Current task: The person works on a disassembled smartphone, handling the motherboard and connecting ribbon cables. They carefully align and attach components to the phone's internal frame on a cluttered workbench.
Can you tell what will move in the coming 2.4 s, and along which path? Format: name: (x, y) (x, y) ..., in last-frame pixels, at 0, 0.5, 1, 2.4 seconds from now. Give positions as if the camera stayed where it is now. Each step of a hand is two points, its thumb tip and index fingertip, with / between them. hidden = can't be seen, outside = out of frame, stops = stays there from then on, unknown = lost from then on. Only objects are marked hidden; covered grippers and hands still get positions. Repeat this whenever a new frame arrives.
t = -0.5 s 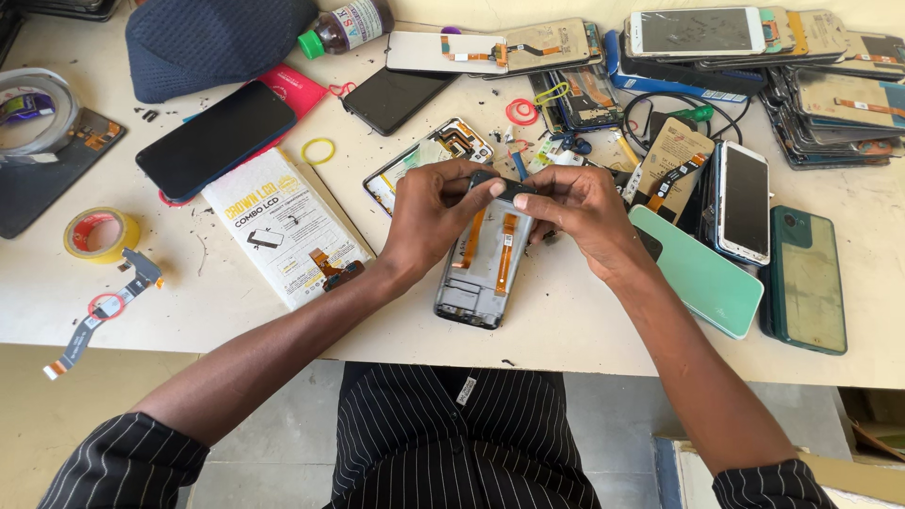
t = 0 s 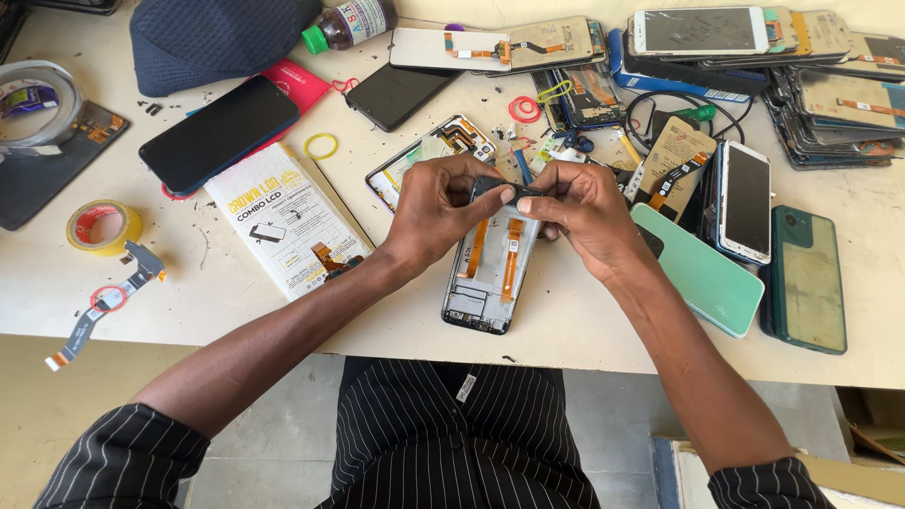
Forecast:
phone frame with orange ribbon cables: (491, 257) (498, 257) (536, 223) (509, 265)
left hand: (503, 197)/(495, 187) (509, 187)/(497, 189) (495, 203)/(487, 186) (526, 255)/(528, 234)
right hand: (520, 206)/(531, 200) (531, 200)/(523, 192) (570, 174)/(545, 168) (439, 152)/(415, 156)

